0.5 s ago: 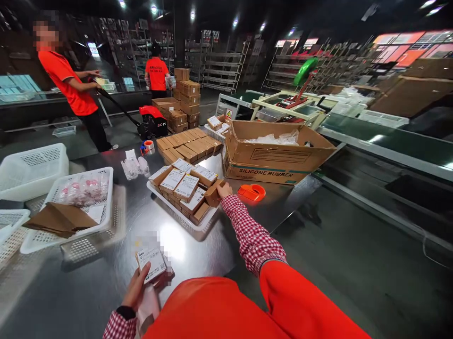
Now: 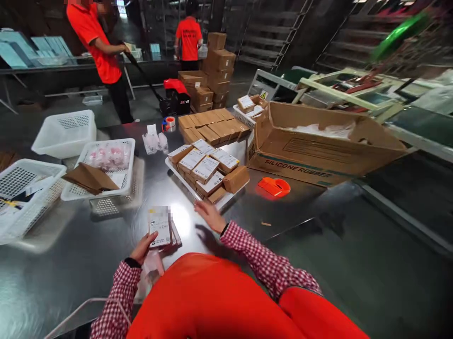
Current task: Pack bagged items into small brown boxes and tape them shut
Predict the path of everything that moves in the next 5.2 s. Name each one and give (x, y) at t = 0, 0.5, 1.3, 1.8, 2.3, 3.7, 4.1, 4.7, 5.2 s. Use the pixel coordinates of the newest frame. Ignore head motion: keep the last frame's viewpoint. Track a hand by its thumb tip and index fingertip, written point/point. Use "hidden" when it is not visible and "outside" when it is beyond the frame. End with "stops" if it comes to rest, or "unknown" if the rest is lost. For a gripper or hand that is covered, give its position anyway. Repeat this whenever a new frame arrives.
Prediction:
small brown box with white label: (160, 227) (163, 230) (177, 177) (185, 150) (183, 152) (175, 151) (178, 150) (183, 148) (186, 147)
small brown box with white label: (173, 234) (181, 230) (236, 182) (252, 135) (207, 144) (206, 143) (232, 166) (215, 181) (212, 178)
white label backing strip: (150, 271) (159, 264) (164, 215) (167, 190) (168, 191) (163, 197) (167, 198) (174, 200) (174, 197)
right hand: (200, 206)/(199, 201) (183, 234)/(180, 221) (241, 188)/(243, 179) (252, 146)/(255, 136) (212, 143)/(206, 142) (215, 151)/(203, 134) (240, 169)/(229, 153) (225, 185)/(209, 168) (222, 184)/(209, 165)

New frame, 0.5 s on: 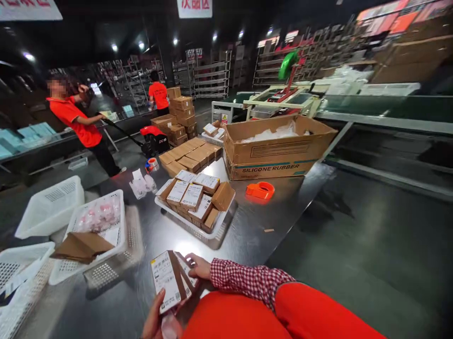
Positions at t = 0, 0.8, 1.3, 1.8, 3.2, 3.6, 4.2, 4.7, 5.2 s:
small brown box with white label: (167, 280) (168, 214) (169, 186) (168, 188) (160, 189) (162, 188) (165, 186) (167, 184) (169, 185)
small brown box with white label: (186, 272) (219, 202) (217, 159) (186, 175) (183, 175) (210, 189) (203, 207) (200, 204) (199, 203)
white label backing strip: (171, 327) (164, 260) (161, 231) (163, 232) (159, 240) (162, 240) (168, 240) (168, 237) (170, 219)
right hand: (189, 276)/(182, 262) (225, 206)/(226, 197) (222, 166)/(221, 158) (191, 172)/(186, 172) (193, 179)/(179, 168) (219, 189)/(205, 178) (214, 207)/(195, 196) (211, 206)/(194, 193) (194, 193)/(190, 182)

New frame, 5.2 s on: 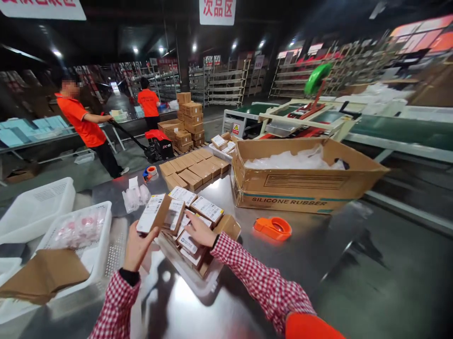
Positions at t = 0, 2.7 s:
white label backing strip: (145, 268) outside
right hand: (185, 227)/(183, 210) outside

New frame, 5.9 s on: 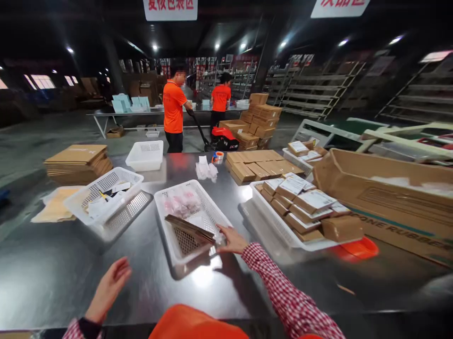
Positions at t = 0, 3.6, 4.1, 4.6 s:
shallow white basket of bagged items: (191, 221) hidden (206, 225) (220, 215)

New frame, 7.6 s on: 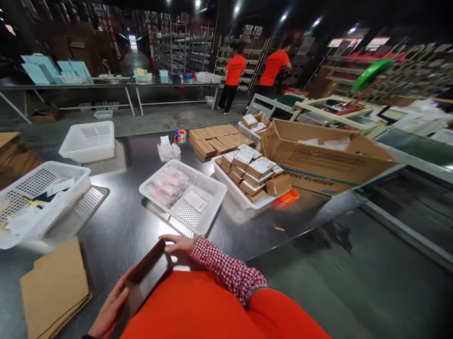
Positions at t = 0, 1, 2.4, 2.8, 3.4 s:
plain brown folding box: (149, 275) (149, 270) (146, 260) (149, 272) (151, 265)
bagged pink item: hidden hidden (142, 259) (146, 274) (144, 268)
left hand: (129, 286)/(134, 271) (136, 298)/(140, 276) (131, 249)/(143, 258) (127, 261)/(127, 276) (129, 280)/(129, 266)
right hand: (163, 250)/(158, 240) (159, 261)/(160, 249) (159, 248)/(154, 248) (147, 270)/(150, 269) (154, 266)/(154, 266)

